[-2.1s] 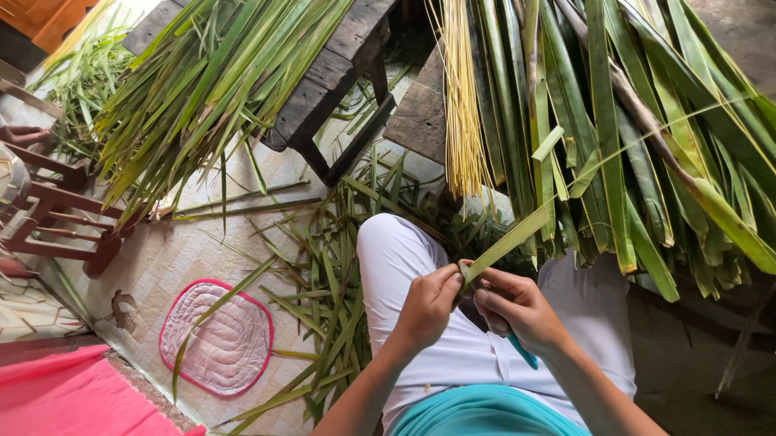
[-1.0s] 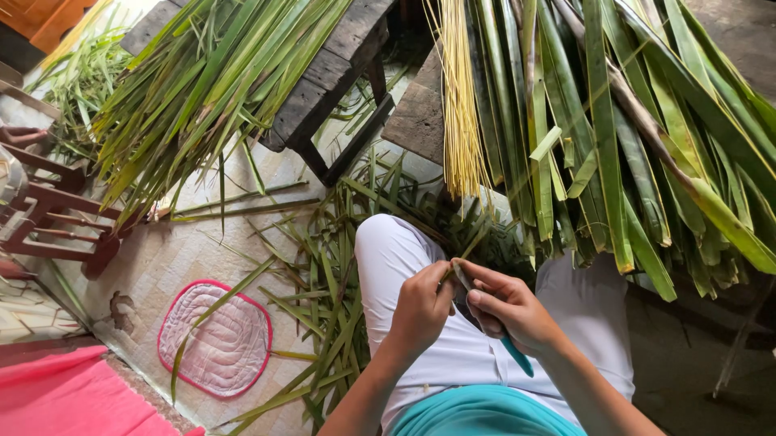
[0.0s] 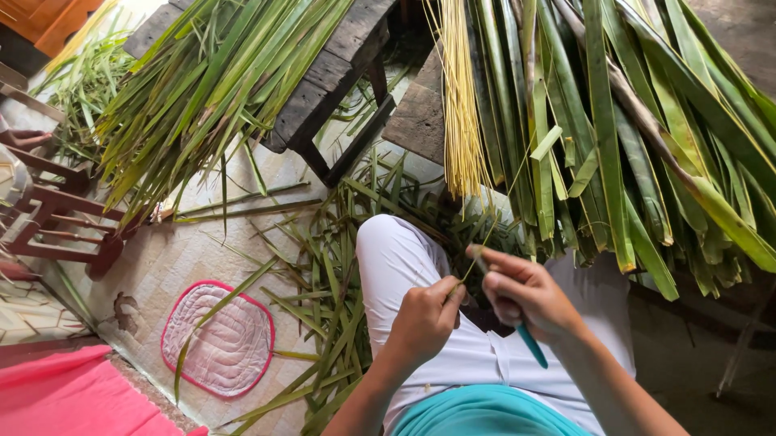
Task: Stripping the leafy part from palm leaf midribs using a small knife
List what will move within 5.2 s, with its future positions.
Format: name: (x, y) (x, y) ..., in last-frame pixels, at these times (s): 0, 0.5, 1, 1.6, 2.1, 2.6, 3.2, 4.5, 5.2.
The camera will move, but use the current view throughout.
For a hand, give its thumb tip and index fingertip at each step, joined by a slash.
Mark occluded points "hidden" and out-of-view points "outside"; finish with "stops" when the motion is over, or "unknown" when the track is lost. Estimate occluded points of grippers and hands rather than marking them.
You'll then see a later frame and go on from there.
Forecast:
small knife with teal handle: (513, 315) (510, 314) (521, 305) (488, 329) (509, 324) (536, 299) (533, 306) (498, 333) (488, 332)
palm leaf with thin midrib: (483, 247) (483, 242) (483, 249) (478, 249) (478, 253) (483, 260) (482, 258) (480, 249) (497, 257)
left hand: (462, 295)/(460, 301) (449, 296)/(450, 292) (448, 302)/(448, 298) (440, 297)/(443, 274) (446, 300)/(443, 301) (446, 314)/(453, 335) (438, 305)/(440, 286) (436, 298)/(443, 274) (458, 291)/(461, 277)
right hand: (490, 279)/(471, 250) (488, 279)/(471, 254) (500, 267)/(484, 240) (466, 302)/(451, 275) (483, 292)/(463, 264) (518, 256)/(497, 230) (515, 259)/(494, 230) (475, 301)/(463, 248) (470, 299)/(459, 257)

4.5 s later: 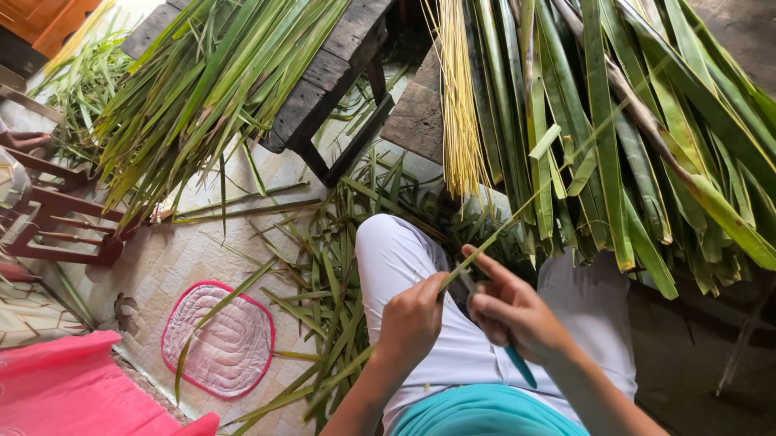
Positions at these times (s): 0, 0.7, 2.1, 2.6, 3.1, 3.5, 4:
small knife with teal handle: (498, 332) (489, 332) (510, 315) (501, 332) (502, 330) (528, 300) (524, 316)
palm leaf with thin midrib: (481, 248) (498, 257) (488, 241) (489, 244) (492, 248) (487, 251) (483, 264)
left hand: (437, 297)/(443, 273) (458, 290)/(462, 276) (455, 288)/(459, 274) (459, 293)/(464, 302) (450, 296)/(455, 283) (452, 297)/(452, 285) (454, 307)/(467, 328)
right hand: (476, 301)/(464, 247) (471, 298)/(459, 256) (492, 278)/(475, 248) (480, 297)/(458, 271) (481, 302)/(465, 267) (512, 262)/(500, 227) (506, 279)/(490, 247)

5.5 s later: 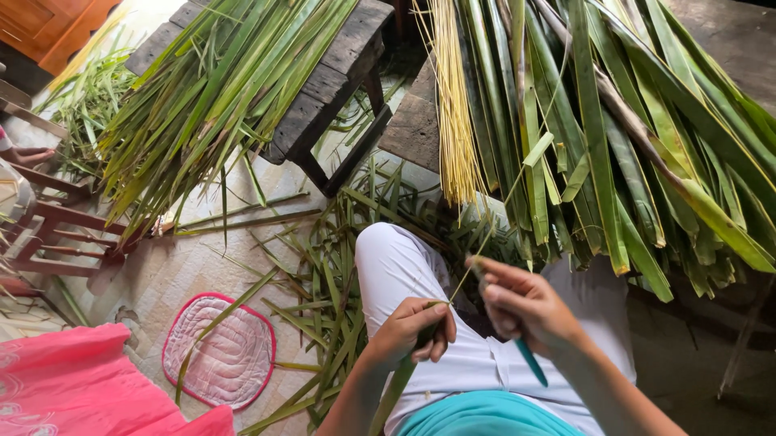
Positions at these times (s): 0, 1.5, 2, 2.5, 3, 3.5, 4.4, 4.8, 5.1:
small knife with teal handle: (510, 326) (484, 340) (480, 342) (489, 338) (489, 324) (514, 290) (514, 297) (506, 316) (501, 321)
palm leaf with thin midrib: (473, 264) (472, 248) (483, 254) (485, 250) (485, 248) (476, 254) (474, 256) (471, 258) (468, 256)
left hand: (443, 308)/(450, 337) (440, 296)/(441, 271) (447, 288)/(447, 267) (453, 293)/(453, 268) (452, 290)/(456, 272) (443, 308)/(452, 299) (449, 305)/(464, 311) (444, 305)/(453, 324) (443, 308)/(452, 312)
right hand: (490, 293)/(469, 260) (462, 313)/(455, 263) (461, 307)/(451, 264) (472, 304)/(461, 267) (468, 292)/(459, 259) (499, 248)/(488, 218) (494, 259)/(478, 231) (483, 280)/(463, 255) (477, 287)/(459, 258)

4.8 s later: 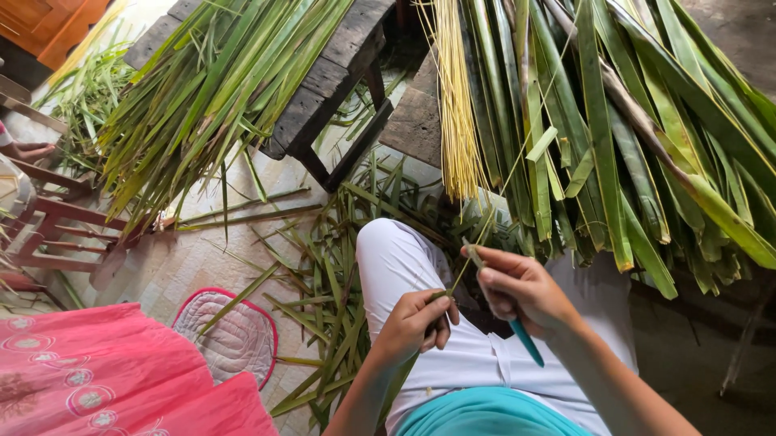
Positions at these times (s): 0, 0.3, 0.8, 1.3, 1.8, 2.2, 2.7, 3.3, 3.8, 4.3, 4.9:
small knife with teal handle: (508, 311) (503, 316) (513, 302) (519, 306) (525, 295) (511, 317) (497, 325) (478, 332) (475, 328) (495, 330) (495, 323)
left hand: (446, 300)/(454, 319) (445, 303)/(454, 308) (443, 303)/(443, 303) (448, 303)/(457, 322) (443, 311)/(447, 333) (440, 310)/(444, 332) (445, 300)/(454, 298) (436, 293)/(435, 270) (445, 286)/(446, 275) (453, 283)/(465, 301) (454, 282)/(460, 300)
right hand: (485, 276)/(464, 250) (479, 283)/(460, 253) (494, 262)/(476, 232) (497, 266)/(476, 233) (505, 255)/(483, 230) (487, 284)/(464, 257) (473, 292)/(453, 266) (453, 303)/(441, 259) (454, 291)/(444, 251) (474, 294)/(460, 263) (472, 296)/(455, 265)

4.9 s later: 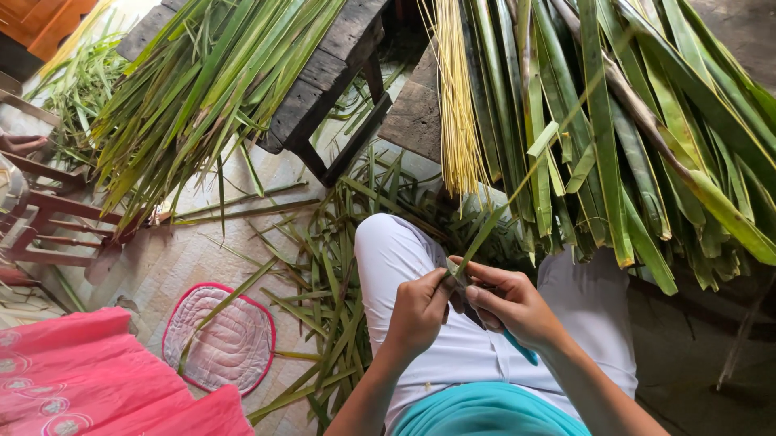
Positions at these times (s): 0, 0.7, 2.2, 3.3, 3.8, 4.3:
small knife with teal handle: (493, 321) (520, 271) (489, 315) (486, 324) (484, 329) (488, 336)
palm leaf with thin midrib: (478, 242) (472, 250) (461, 242) (461, 247) stops
left hand: (453, 280)/(459, 298) (444, 300)/(446, 295) (442, 277)/(449, 297) (433, 299)/(433, 294) (437, 293)/(440, 309) (433, 296)/(435, 316)
right hand: (471, 294)/(453, 263) (505, 229)/(491, 203) (466, 292)/(445, 269) (460, 300)/(440, 274) (461, 302)/(442, 275) (462, 307)/(442, 278)

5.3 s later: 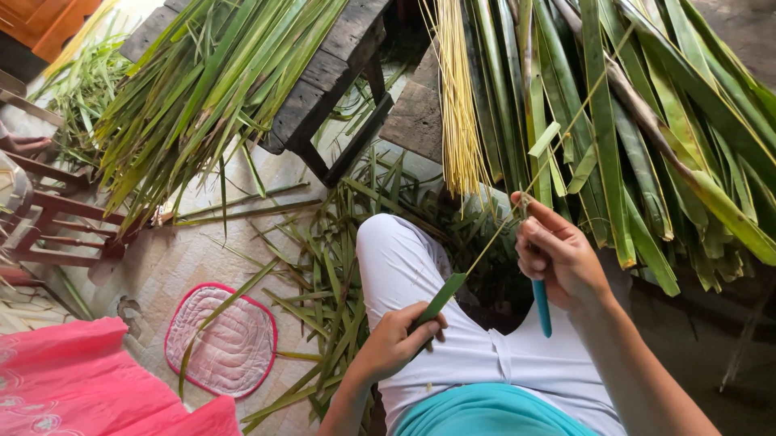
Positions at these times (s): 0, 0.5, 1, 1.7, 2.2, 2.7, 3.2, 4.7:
small knife with teal handle: (536, 272) (488, 314) (474, 328) (488, 322) (486, 321) (494, 313) (508, 298) (518, 283)
palm leaf with thin midrib: (475, 263) (468, 235) (480, 252) (483, 249) (481, 243) (475, 243) (478, 241) (474, 250)
left hand: (436, 329)/(444, 328) (438, 300)/(451, 285) (445, 282)/(441, 276) (451, 281)/(460, 287) (450, 277)/(449, 287) (445, 283)/(448, 275) (448, 285)/(452, 303) (440, 298)/(445, 321)
right hand: (528, 227)/(513, 197) (473, 282)/(461, 249) (452, 293)/(443, 253) (467, 292)/(456, 262) (463, 290)/(451, 259) (471, 281)/(458, 249) (487, 263)/(471, 236) (503, 241)/(486, 217)

